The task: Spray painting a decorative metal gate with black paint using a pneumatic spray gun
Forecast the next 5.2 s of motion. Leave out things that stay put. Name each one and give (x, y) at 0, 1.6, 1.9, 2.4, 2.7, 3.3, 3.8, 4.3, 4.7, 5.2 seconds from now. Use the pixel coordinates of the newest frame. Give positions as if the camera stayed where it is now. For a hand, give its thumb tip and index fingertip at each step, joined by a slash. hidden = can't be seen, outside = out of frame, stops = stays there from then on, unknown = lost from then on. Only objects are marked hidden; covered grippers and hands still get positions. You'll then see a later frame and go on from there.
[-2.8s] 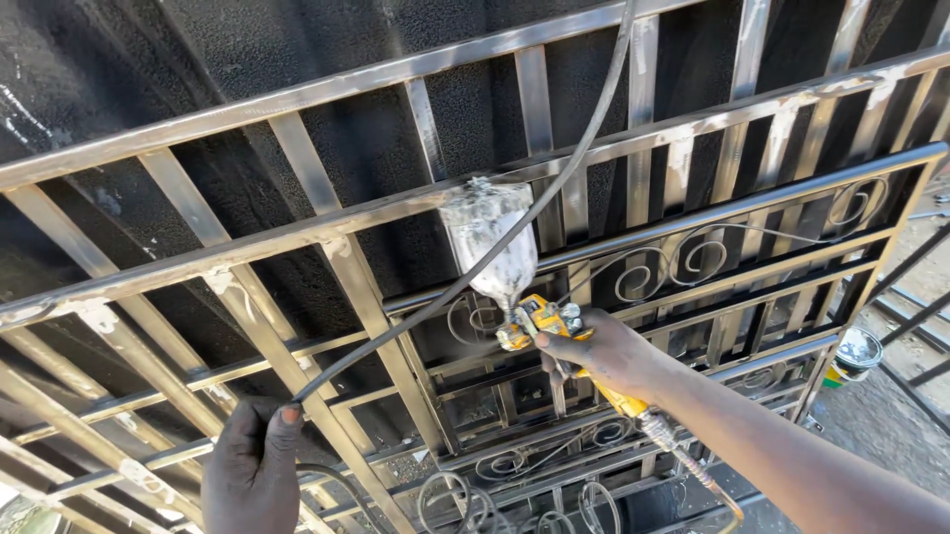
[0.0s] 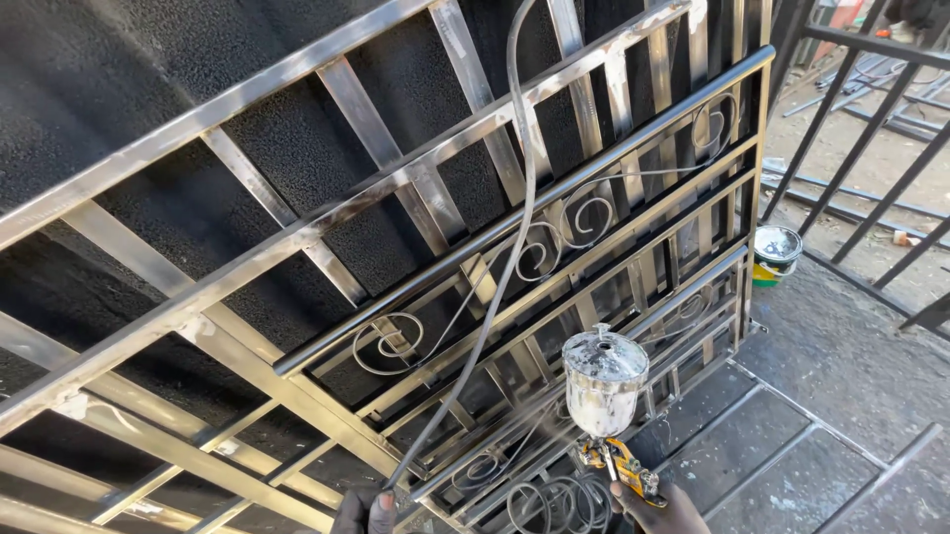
yellow spray gun with white paint cup: (609, 430) (636, 419) (606, 411) (596, 411) (580, 407) (581, 407) (581, 406) (606, 431) (553, 436) (485, 427)
grey air hose: (430, 423) (457, 403) (458, 405) (438, 415) (429, 416) (420, 423) (418, 418) (416, 425) (416, 433) (349, 450)
left hand: (387, 491)/(388, 507) (417, 460)/(417, 479) (416, 467)/(418, 488) (394, 477)/(399, 493) (384, 478)/(385, 499) (373, 484)/(377, 503) (371, 479)/(377, 497) (368, 488)/(374, 513) (368, 499)/(373, 522) (298, 530)/outside
right hand: (611, 480)/(619, 507) (637, 464)/(634, 493) (613, 454)/(620, 470) (601, 454)/(603, 474) (587, 449)/(602, 468) (585, 445)/(594, 467) (589, 447)/(594, 478) (597, 480)/(597, 487) (565, 483)/(561, 475) (491, 474)/(509, 501)

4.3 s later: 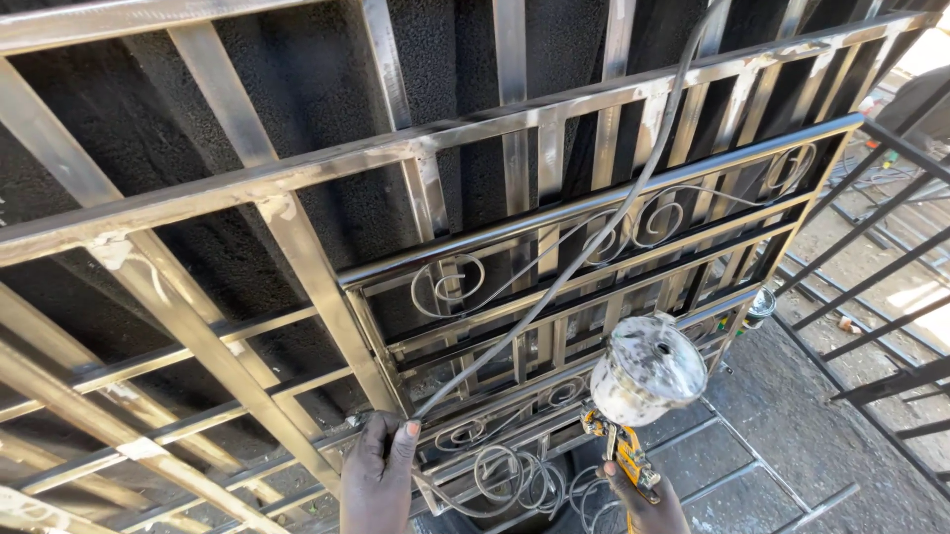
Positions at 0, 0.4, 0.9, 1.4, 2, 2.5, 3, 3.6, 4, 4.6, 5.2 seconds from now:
yellow spray gun with white paint cup: (623, 423) (571, 416) (515, 392) (550, 382) (510, 399) (525, 407) (561, 401) (524, 397) (554, 357) (525, 373) (549, 364)
grey air hose: (469, 371) (473, 378) (414, 377) (409, 375) (403, 375) (409, 368) (417, 364) (398, 367) (404, 345) (393, 332) (387, 330)
left hand: (412, 421)/(407, 448) (415, 431)/(410, 456) (355, 445)/(346, 473) (350, 436)/(337, 469) (342, 435)/(331, 469) (352, 423)/(339, 454) (358, 418)/(346, 447) (334, 426)/(313, 467) (335, 403)/(318, 446) (321, 392)/(308, 432) (317, 390)/(305, 430)
right hand: (608, 465)/(600, 472) (578, 461)/(568, 454) (515, 437)/(523, 467) (540, 422)/(543, 429) (508, 445)/(507, 467) (522, 454)/(518, 454) (547, 445)/(547, 450) (524, 455)/(516, 452) (543, 422)/(527, 420) (537, 426)/(540, 457) (554, 424)/(544, 429)

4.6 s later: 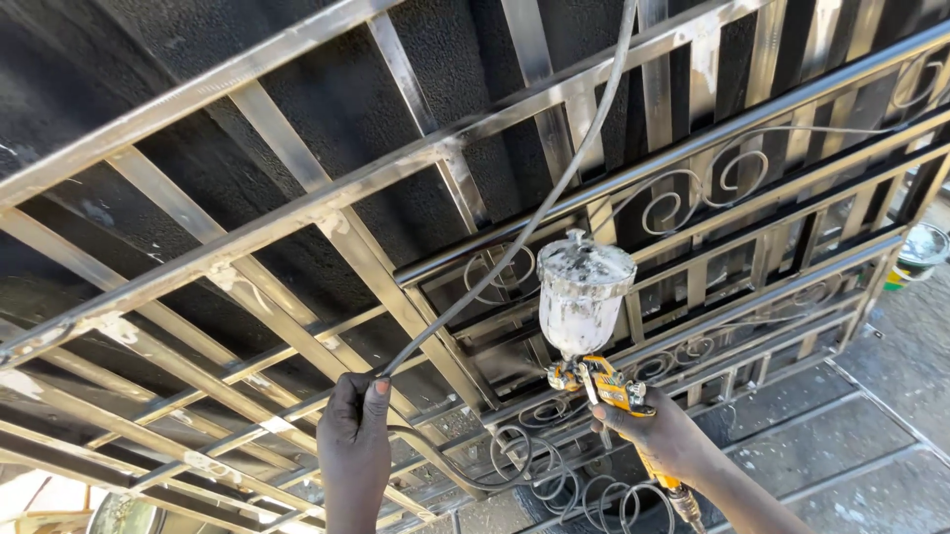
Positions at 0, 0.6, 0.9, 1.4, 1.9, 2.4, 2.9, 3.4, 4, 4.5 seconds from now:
yellow spray gun with white paint cup: (580, 353) (604, 343) (675, 328) (718, 354) (712, 387) (756, 412) (720, 440) (591, 443) (536, 430) (539, 423)
grey air hose: (439, 323) (434, 321) (447, 324) (469, 332) (480, 352) (535, 372) (553, 370) (485, 360) (421, 372) (420, 372)
left hand: (380, 380)/(375, 414) (377, 378)/(373, 412) (395, 375)/(391, 407) (416, 384)/(417, 406) (427, 406)/(417, 443) (481, 435)/(480, 464) (498, 422)/(495, 435) (441, 408)/(437, 426) (387, 417)/(379, 426) (384, 416)/(378, 426)
right hand: (594, 406)/(601, 435) (611, 404)/(605, 408) (652, 401)/(644, 388) (690, 414)/(696, 392) (692, 446)/(685, 443) (732, 457)/(711, 448) (689, 491)/(696, 470) (584, 490)/(615, 467) (534, 487)/(566, 468) (558, 489)/(576, 452)

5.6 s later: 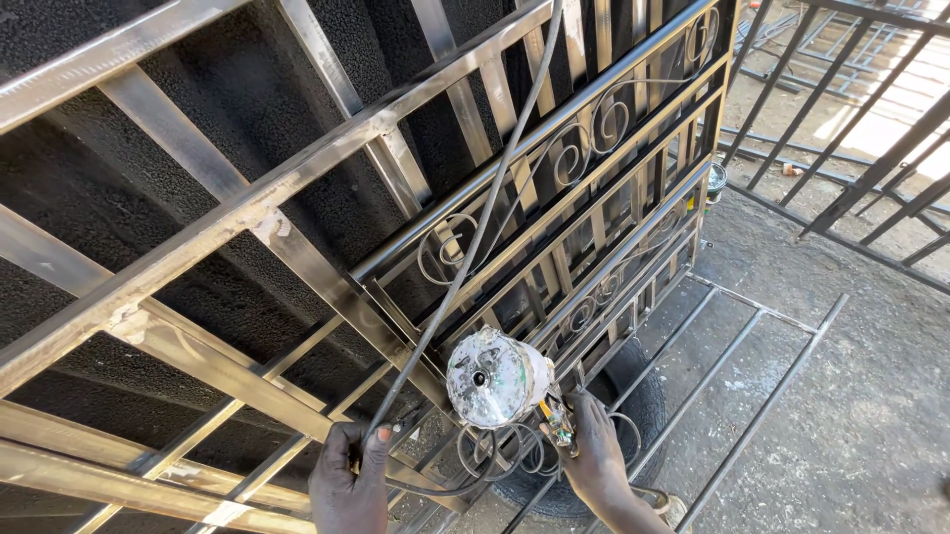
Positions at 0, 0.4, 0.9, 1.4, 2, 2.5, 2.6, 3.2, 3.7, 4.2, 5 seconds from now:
yellow spray gun with white paint cup: (520, 392) (535, 399) (545, 361) (559, 368) (555, 349) (568, 366) (570, 368) (597, 363) (591, 359) (680, 274) (640, 270)
grey air hose: (404, 374) (407, 371) (431, 356) (445, 352) (438, 354) (433, 359) (433, 359) (454, 361) (496, 348) (565, 305) (561, 280)
left hand: (383, 431)/(376, 448) (384, 433)/(375, 453) (406, 415)/(397, 439) (420, 412)/(412, 431) (417, 409)/(407, 431) (415, 413)/(402, 436) (416, 411)/(406, 435) (432, 417)/(419, 440) (474, 407)/(462, 426) (551, 355)/(541, 376) (550, 325)/(540, 345)
right hand: (560, 442)/(563, 396) (555, 449)/(574, 432) (582, 414)/(592, 366) (595, 420)/(600, 393) (588, 401)/(595, 366) (588, 414)/(607, 397) (586, 417)/(606, 403) (599, 414)/(603, 431) (592, 410)/(591, 420) (665, 316)/(674, 314) (669, 314)/(677, 285)

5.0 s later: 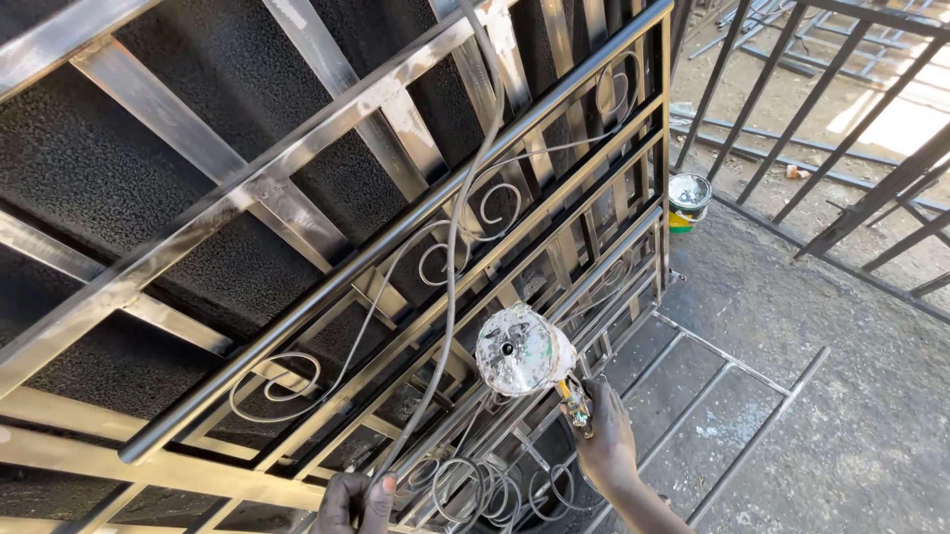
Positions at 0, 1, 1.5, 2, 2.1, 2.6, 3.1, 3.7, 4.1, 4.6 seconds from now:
yellow spray gun with white paint cup: (546, 365) (544, 361) (556, 370) (563, 363) (567, 368) (604, 363) (694, 286) (596, 340) (616, 340) (637, 346)
grey air hose: (420, 411) (420, 407) (420, 405) (435, 395) (438, 395) (474, 373) (510, 355) (494, 356) (500, 354) (507, 359)
left hand: (391, 479)/(379, 502) (393, 468)/(382, 488) (392, 469)/(381, 491) (406, 461)/(392, 479) (406, 461)/(395, 483) (447, 435)/(434, 454) (488, 415)/(472, 432) (475, 417)/(457, 439) (477, 417)/(459, 440) (481, 419)/(467, 439)
right hand: (574, 421)/(585, 386) (565, 411)/(580, 385) (570, 421)/(593, 402) (586, 417)/(599, 387) (580, 414)/(598, 400) (601, 401)/(616, 369) (671, 346)/(671, 338) (629, 386)/(636, 344) (632, 386)/(646, 368) (654, 379)/(667, 347)

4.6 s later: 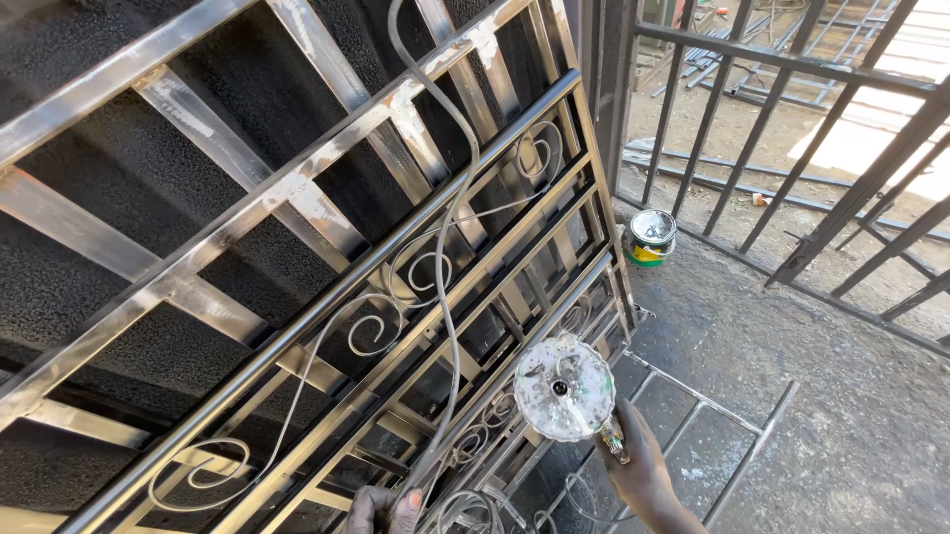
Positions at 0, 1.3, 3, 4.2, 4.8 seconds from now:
yellow spray gun with white paint cup: (579, 400) (687, 442) (798, 84) (605, 269) (610, 274)
grey air hose: (444, 424) (451, 483) (496, 352) (529, 331) (540, 320)
left hand: (416, 492)/(402, 514) outside (465, 435)/(467, 478) (525, 385)/(529, 427) (539, 376)/(542, 415)
right hand: (597, 436)/(608, 400) (645, 517)/(624, 497) (801, 190)/(789, 187) (640, 299)/(656, 319) (639, 306)/(650, 325)

